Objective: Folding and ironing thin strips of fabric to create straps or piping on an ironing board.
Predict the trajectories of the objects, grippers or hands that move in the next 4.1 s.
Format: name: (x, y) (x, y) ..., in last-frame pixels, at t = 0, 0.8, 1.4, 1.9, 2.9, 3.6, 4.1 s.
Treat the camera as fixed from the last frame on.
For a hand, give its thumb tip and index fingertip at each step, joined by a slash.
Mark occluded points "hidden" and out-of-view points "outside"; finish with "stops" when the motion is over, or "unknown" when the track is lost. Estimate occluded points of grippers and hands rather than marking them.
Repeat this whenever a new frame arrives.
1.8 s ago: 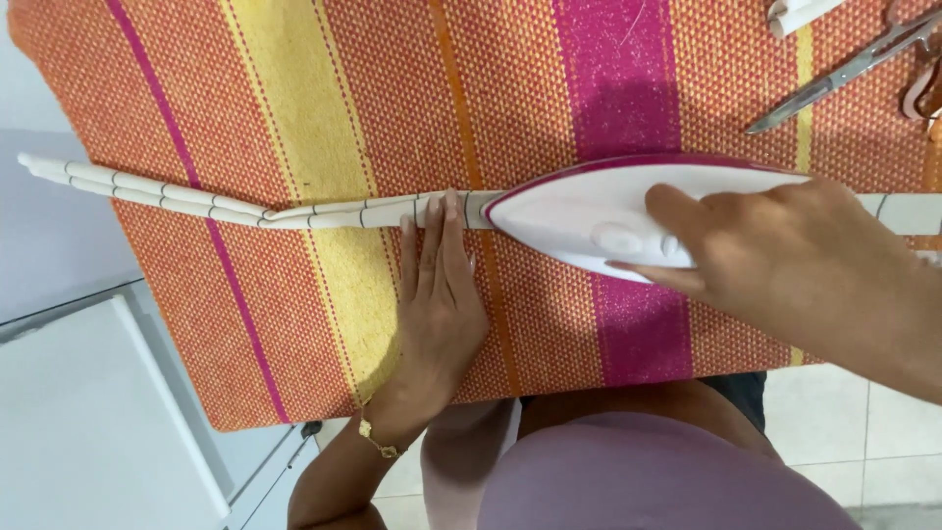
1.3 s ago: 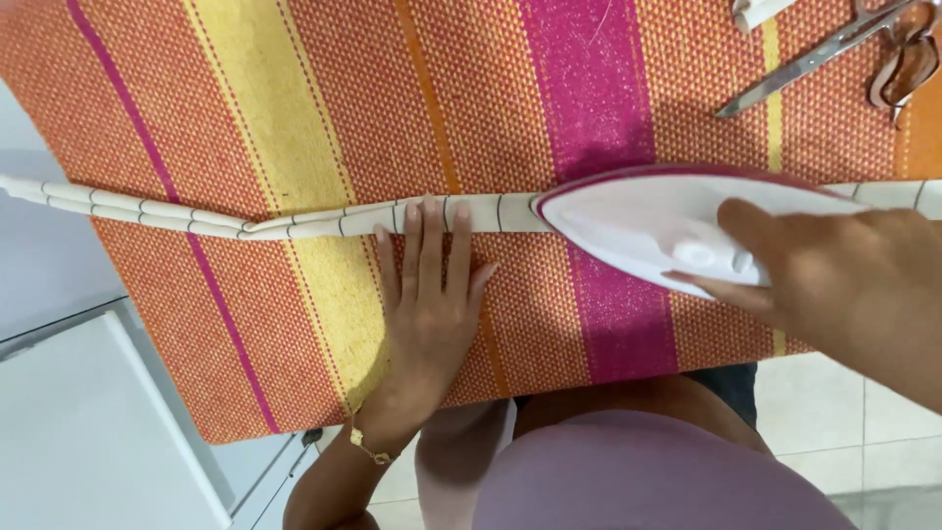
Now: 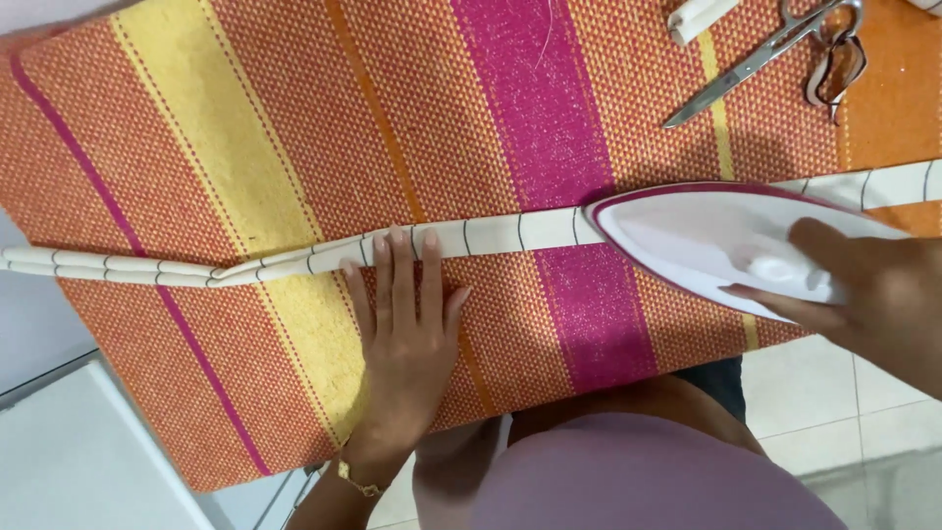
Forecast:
white and magenta iron: (751, 247) (672, 232) (627, 231) (655, 225) (742, 316) (863, 229) (775, 221)
long white checked fabric strip: (515, 233) (470, 235) (415, 240) (461, 237) (557, 230) (596, 231) (543, 243)
left hand: (470, 283)/(432, 241) (399, 279)/(384, 242) (362, 282)/(339, 249) (449, 279)/(425, 233) (435, 270)/(418, 233) (508, 241)/(490, 249) (480, 260)/(431, 269)
right hand: (778, 275)/(803, 250) (632, 301)/(685, 238) (573, 271)/(602, 249) (638, 261)/(665, 236) (704, 382)/(738, 328) (844, 271)/(920, 238) (758, 275)/(831, 228)

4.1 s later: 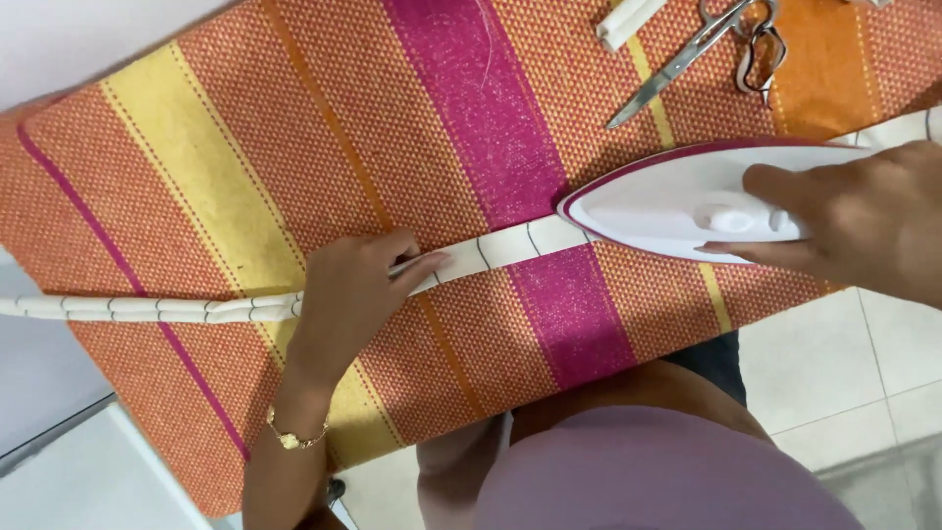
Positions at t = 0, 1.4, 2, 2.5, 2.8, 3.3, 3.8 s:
white and magenta iron: (724, 202) (562, 321) (576, 376) stops
long white checked fabric strip: (508, 246) (466, 247) (417, 308) (423, 308) (421, 313) (428, 314) (485, 277)
left hand: (449, 268)/(404, 281) (357, 268)/(345, 279) (378, 362)/(388, 357) (392, 383)/(402, 361) (393, 385)/(407, 362) (401, 359)/(431, 342) (415, 324)/(423, 323)
right hand: (717, 255)/(780, 202) (522, 387)/(556, 345) (454, 347)/(415, 307) (475, 329)/(451, 315) (474, 317)/(437, 331) (481, 300)/(447, 321) (520, 234)/(412, 109)

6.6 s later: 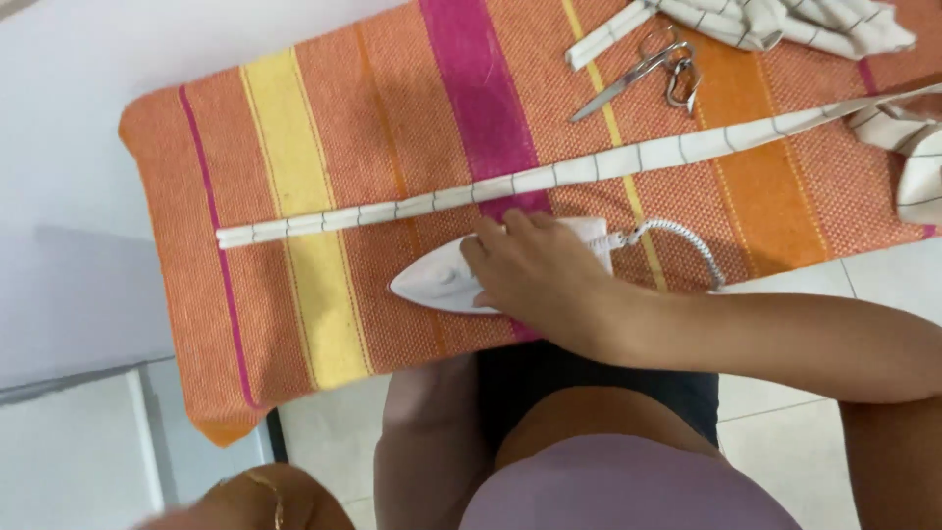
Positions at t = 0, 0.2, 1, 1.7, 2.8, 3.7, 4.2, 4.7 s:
white and magenta iron: (503, 266) (522, 265) (695, 174) (707, 176) (663, 178) (646, 179) (634, 182) (618, 175)
long white checked fabric strip: (552, 175) (567, 169) (559, 220) (571, 222) (549, 230) (537, 226) (525, 233) (516, 229)
left hand: (9, 439)/(37, 441) (312, 220)/(323, 212) (510, 240)/(504, 181) (570, 258)/(531, 189) (559, 253)/(524, 188) (535, 241)/(506, 182) (523, 257)/(486, 204) (515, 241)/(480, 190)
right hand: (488, 291)/(491, 259) (507, 298)/(516, 273) (704, 221)/(738, 175) (722, 230)/(754, 182) (669, 225)/(709, 170) (657, 222)/(697, 178) (645, 228)/(684, 178) (620, 224)/(673, 177)

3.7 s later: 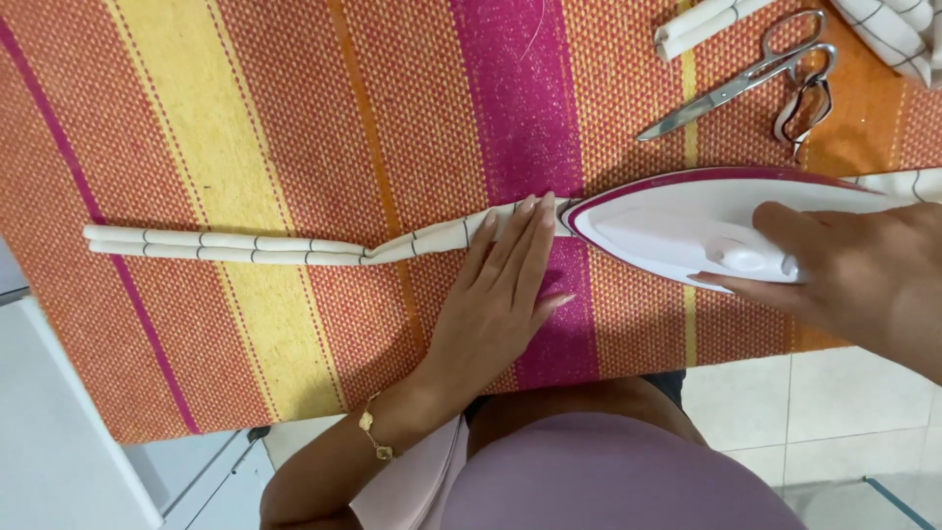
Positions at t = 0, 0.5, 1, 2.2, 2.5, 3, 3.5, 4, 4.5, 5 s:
white and magenta iron: (724, 230) (708, 231) (695, 222) (648, 213) (640, 215) (621, 215) (608, 213) stops
long white checked fabric strip: (553, 218) (537, 224) (527, 219) (488, 221) (480, 221) (466, 218) (453, 220) (450, 231) stops
left hand: (571, 288)/(551, 218) (552, 303)/(516, 236) (545, 280)/(511, 216) (500, 280)/(474, 224) (480, 270)/(456, 225) (452, 263)/(447, 224) (441, 267)/(413, 228) (463, 300)/(412, 246) (398, 237)/(398, 226) (410, 226)/(398, 216)
right hand: (718, 278)/(784, 238) (701, 282)/(767, 231) (675, 276)/(758, 232) (633, 268)/(702, 223) (616, 273)/(686, 218) (602, 271)/(668, 217) (594, 278)/(654, 211) (590, 276)/(655, 216) (598, 274)/(664, 216) (592, 271)/(659, 224)

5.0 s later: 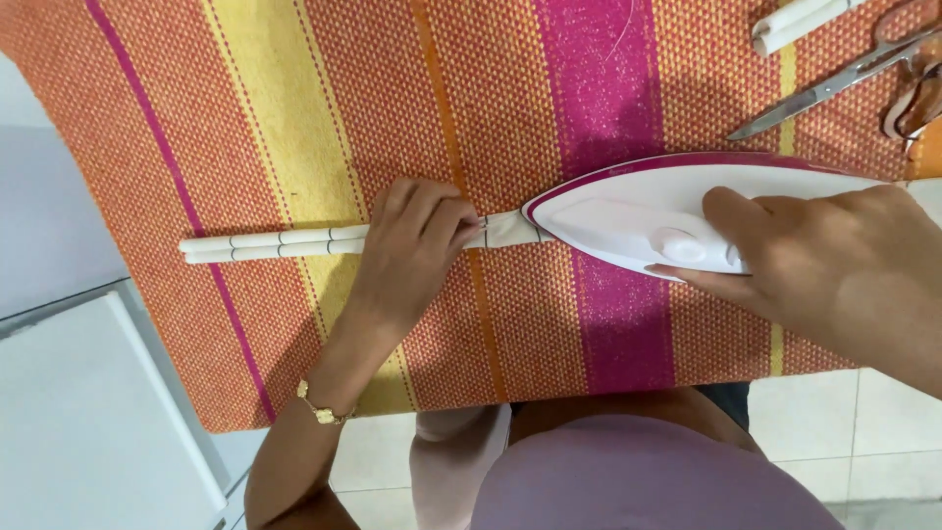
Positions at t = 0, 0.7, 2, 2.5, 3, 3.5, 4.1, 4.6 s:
white and magenta iron: (692, 215) (716, 218) (684, 210) (668, 210) (667, 213) (683, 219) (784, 228) (872, 247)
long white checked fabric strip: (506, 228) (519, 225) (488, 225) (474, 226) (469, 224) (482, 223) (547, 219) (597, 219)
left hand: (481, 227)/(470, 217) (472, 224)/(463, 221) (472, 226)/(454, 230) (459, 226)/(432, 234) (458, 221)/(435, 231) (459, 223)/(432, 238) (460, 223)/(432, 241) (463, 228)/(427, 250)
right hand: (670, 273)/(746, 224) (679, 275)/(774, 238) (649, 271)/(708, 223) (632, 273)/(695, 228) (635, 276)/(685, 228) (649, 277)/(712, 232) (794, 278)/(818, 238) outside/(861, 291)

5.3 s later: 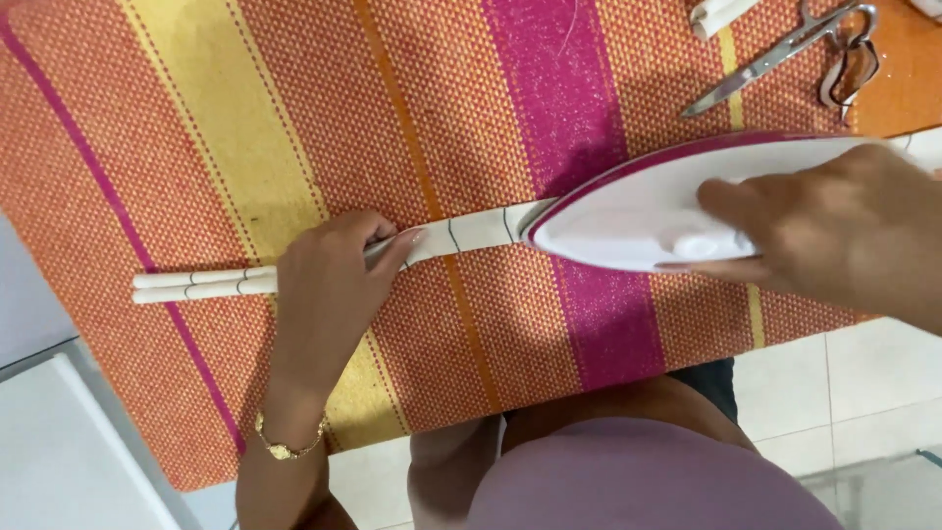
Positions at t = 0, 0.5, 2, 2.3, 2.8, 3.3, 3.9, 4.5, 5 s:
white and magenta iron: (709, 202) (630, 200) (651, 205) (686, 211) (809, 219) (838, 213) (640, 275) (605, 324) (605, 324)
long white checked fabric strip: (500, 227) (432, 239) (451, 237) (483, 231) (537, 223) (540, 221) (564, 208) (665, 201) (702, 199)
left hand: (422, 242)/(394, 259) (424, 240)/(395, 257) (419, 243)/(394, 260) (419, 242)/(391, 266) (426, 242)/(390, 271) (422, 242)/(389, 270) (420, 240)/(392, 263) (409, 240)/(388, 274) (505, 244)/(479, 252)
right hand: (678, 266)/(740, 210) (608, 264)/(640, 204) (622, 271)/(666, 213) (663, 261)/(723, 208) (875, 219)/(812, 222) (862, 263)/(841, 228) (588, 335)/(636, 291) (864, 150)/(903, 119) unknown

